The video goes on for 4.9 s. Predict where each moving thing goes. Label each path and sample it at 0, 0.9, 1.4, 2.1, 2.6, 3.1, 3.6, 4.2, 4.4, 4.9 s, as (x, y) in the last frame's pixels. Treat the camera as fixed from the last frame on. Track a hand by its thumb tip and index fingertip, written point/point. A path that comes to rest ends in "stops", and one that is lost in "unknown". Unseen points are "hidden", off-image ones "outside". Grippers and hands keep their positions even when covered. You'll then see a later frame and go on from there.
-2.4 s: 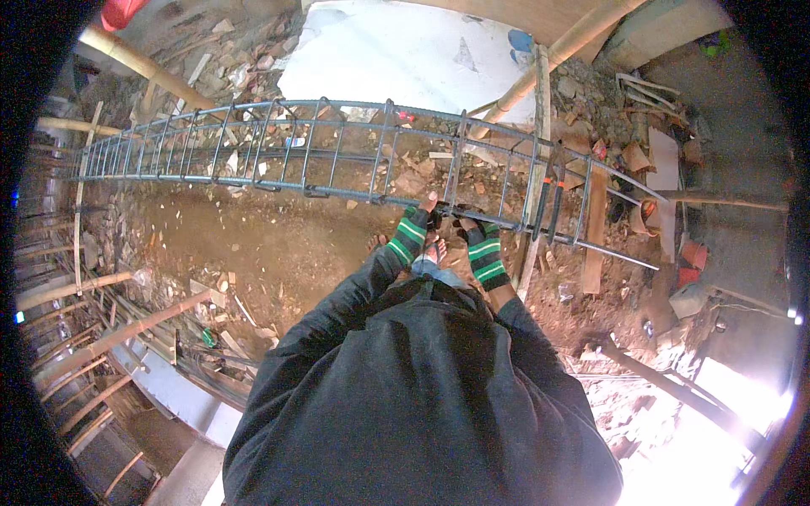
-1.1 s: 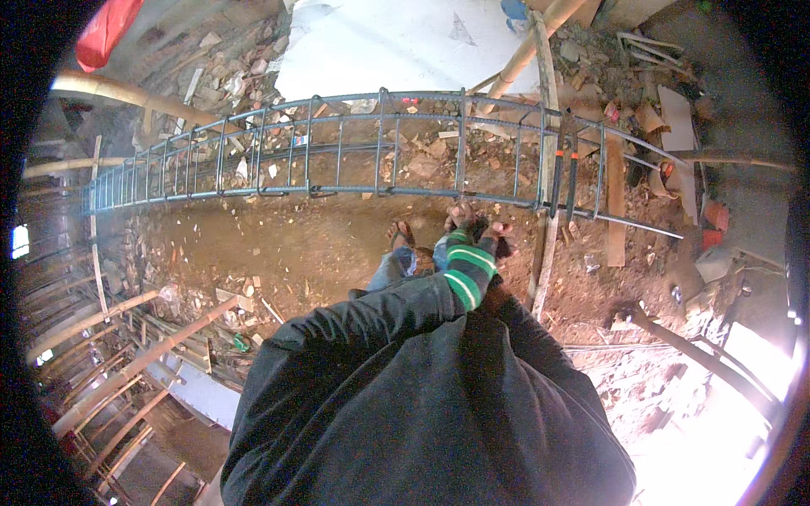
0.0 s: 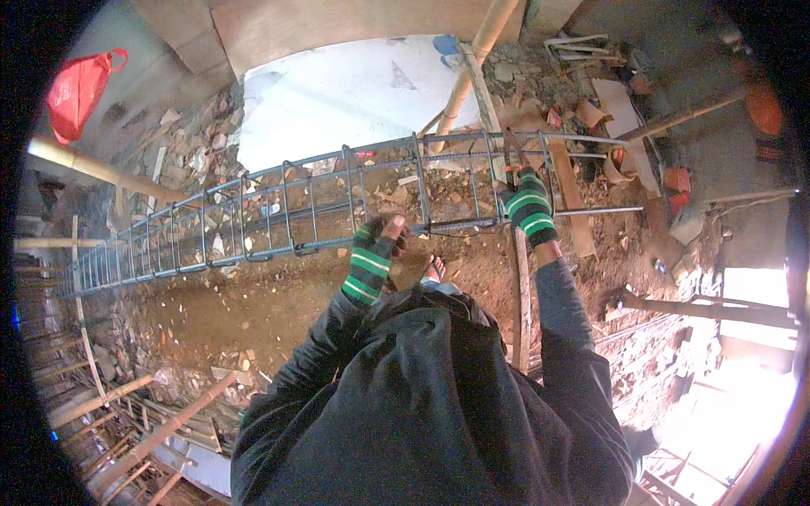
pincers with black and orange handles: (516, 171) (456, 278) (457, 278) (460, 275) (473, 276) (483, 281) (478, 281) (475, 277) (484, 270) (492, 259)
left hand: (400, 221)/(403, 224) (455, 277)/(455, 275) (465, 278)/(458, 271) (463, 267)/(466, 271) (476, 248)/(490, 258) (491, 270)/(483, 286) (474, 265)/(479, 284) (462, 252)/(479, 270) (483, 244)/(499, 257) (492, 233)/(508, 242)
right hand: (499, 186)/(519, 168) (451, 303)/(451, 276) (459, 297)/(453, 274) (462, 301)/(458, 288) (461, 302)/(464, 281) (479, 306)/(482, 294) (470, 302)/(472, 295) (477, 299)/(483, 302) (482, 285)/(486, 282) (492, 270)/(499, 277)

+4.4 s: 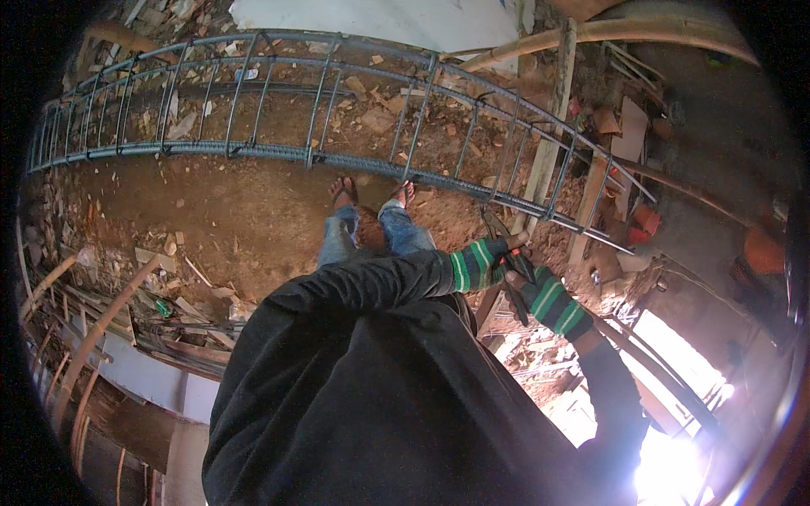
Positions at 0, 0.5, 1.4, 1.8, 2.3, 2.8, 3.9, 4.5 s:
pincers with black and orange handles: (509, 256) (523, 252) (489, 252) (497, 258) (492, 259) (483, 246) (468, 245) (460, 256)
left hand: (520, 232)/(527, 250) (538, 230)/(545, 243) (508, 250)/(515, 249) (515, 247)/(523, 249) (493, 231)/(495, 241) (506, 237)/(489, 241) (485, 240)/(483, 241) (474, 233)/(478, 234)
right hand: (507, 275)/(505, 268) (528, 270)/(525, 274) (490, 287)/(485, 267) (497, 282)/(487, 272) (501, 285)/(503, 269) (477, 275)/(487, 256) (452, 282)/(462, 271) (453, 291)/(447, 276)

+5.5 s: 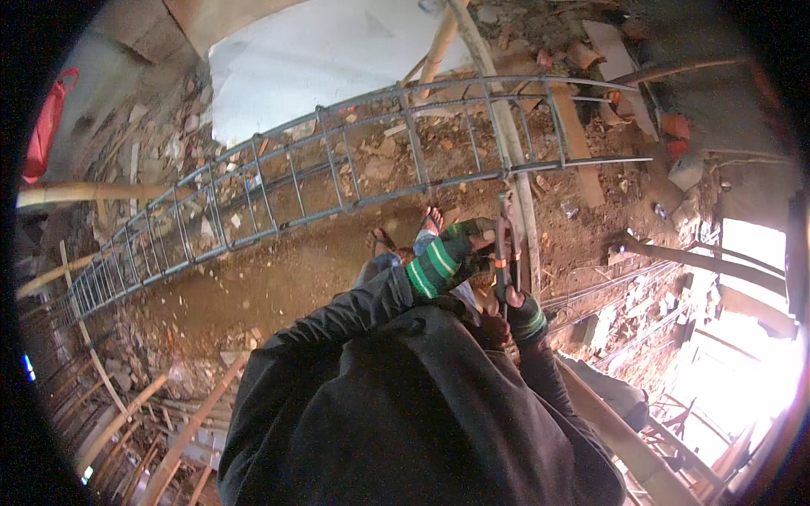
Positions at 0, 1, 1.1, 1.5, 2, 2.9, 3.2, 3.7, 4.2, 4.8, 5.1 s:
pincers with black and orange handles: (506, 256) (479, 126) (475, 114) (456, 119) (455, 122) (449, 123) stops
left hand: (486, 237)/(502, 230) (268, 173)/(278, 175) (268, 198)/(277, 202) (327, 207)/(316, 203) (365, 156)/(360, 164) (308, 176)/(310, 168) (327, 207)/(330, 199) (335, 218)/(364, 217) (369, 240)/(392, 229) (349, 268)/(355, 268) (321, 282)/(327, 273)
right hand: (511, 287)/(488, 298) (476, 170)/(487, 150) (471, 153)/(485, 133) (453, 150)/(472, 117) (452, 154)/(469, 121) (451, 152)/(471, 120) (365, 184)/(359, 170) (370, 177)/(369, 177) (370, 180)/(372, 186) (357, 212)/(355, 206) (366, 234)/(367, 224)

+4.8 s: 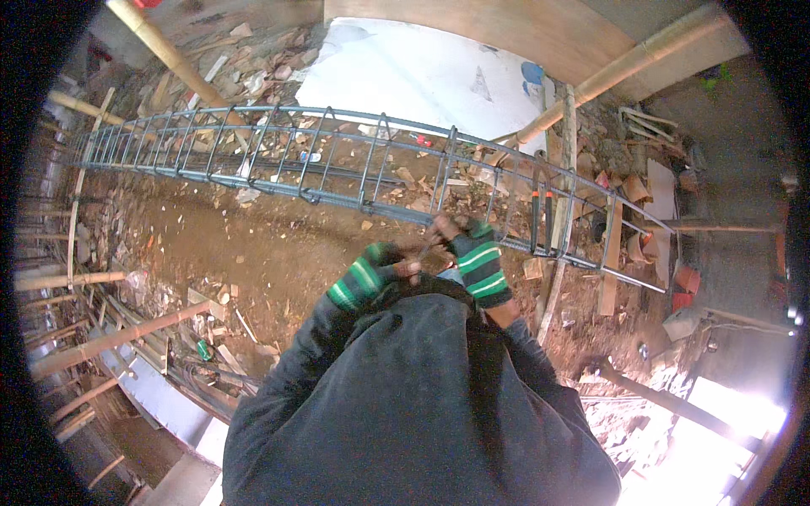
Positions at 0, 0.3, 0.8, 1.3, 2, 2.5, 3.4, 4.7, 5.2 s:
left hand: (418, 267)/(419, 270) (364, 270)/(370, 266) (429, 228)/(429, 231) (432, 229)/(431, 232) (430, 232)/(430, 226) (425, 227)/(424, 223) (428, 228)/(431, 231) (414, 233)/(431, 244) (422, 242)/(419, 250)
right hand: (442, 226)/(438, 221) (435, 248)/(436, 241) (456, 213)/(467, 223) (456, 216)/(456, 212) (432, 221)/(440, 205) (434, 213)/(447, 198) (449, 233)/(446, 229) (449, 235)/(435, 239) (435, 243)/(430, 236)

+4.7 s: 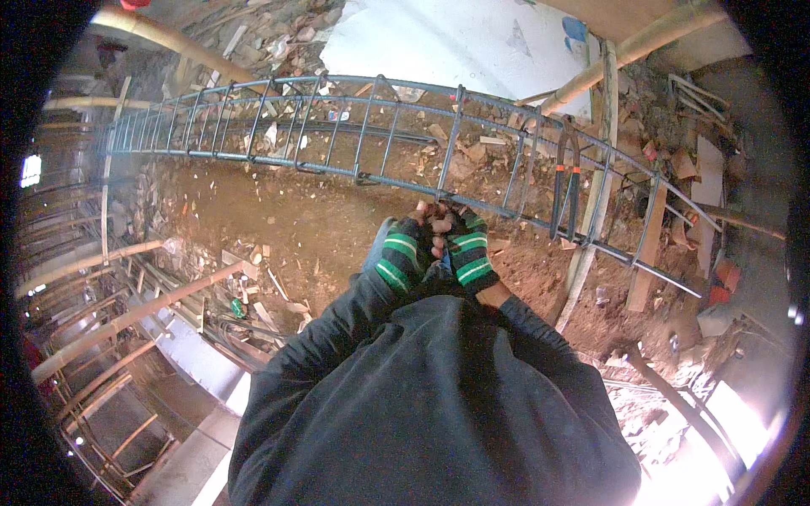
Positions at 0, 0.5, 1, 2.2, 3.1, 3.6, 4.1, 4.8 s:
pincers with black and orange handles: (567, 172) (567, 172) (567, 172) (566, 198) (459, 251) (451, 254) (445, 253) (502, 234)
left hand: (420, 206)/(440, 217) (427, 217)/(426, 224) (407, 222)/(404, 225) (445, 193)/(433, 192) (446, 196)/(432, 190) (426, 203)/(422, 196) (486, 244)/(495, 271) (518, 213)/(538, 227)
right hand: (463, 207)/(446, 212) (445, 216)/(441, 207) (453, 203)/(446, 209) (545, 226)/(556, 208) (453, 271)/(461, 258) (447, 278)/(441, 269) (424, 295)/(438, 287) (516, 255)/(520, 238)

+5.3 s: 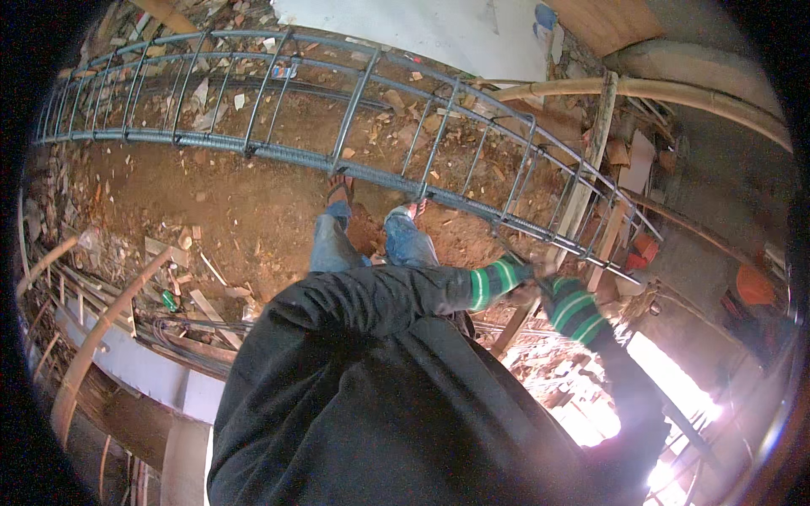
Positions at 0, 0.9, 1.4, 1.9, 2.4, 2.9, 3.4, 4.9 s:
pincers with black and orange handles: (529, 268) (565, 284) (557, 278) (550, 275) (525, 286) (500, 269) (496, 273) (481, 278)
left hand: (546, 272)/(540, 280) (552, 287)/(550, 278) (547, 274)/(554, 263) (550, 267)/(557, 259) (522, 284)/(531, 277) (510, 295)/(528, 291) (491, 284)/(521, 284) (491, 296)/(505, 291)
right hand: (569, 278)/(569, 269) (574, 295)/(575, 282) (564, 288)/(567, 272) (557, 296)/(563, 279) (525, 313)/(522, 300) (498, 309)/(498, 297) (491, 311)/(491, 303) (464, 303)/(458, 299)

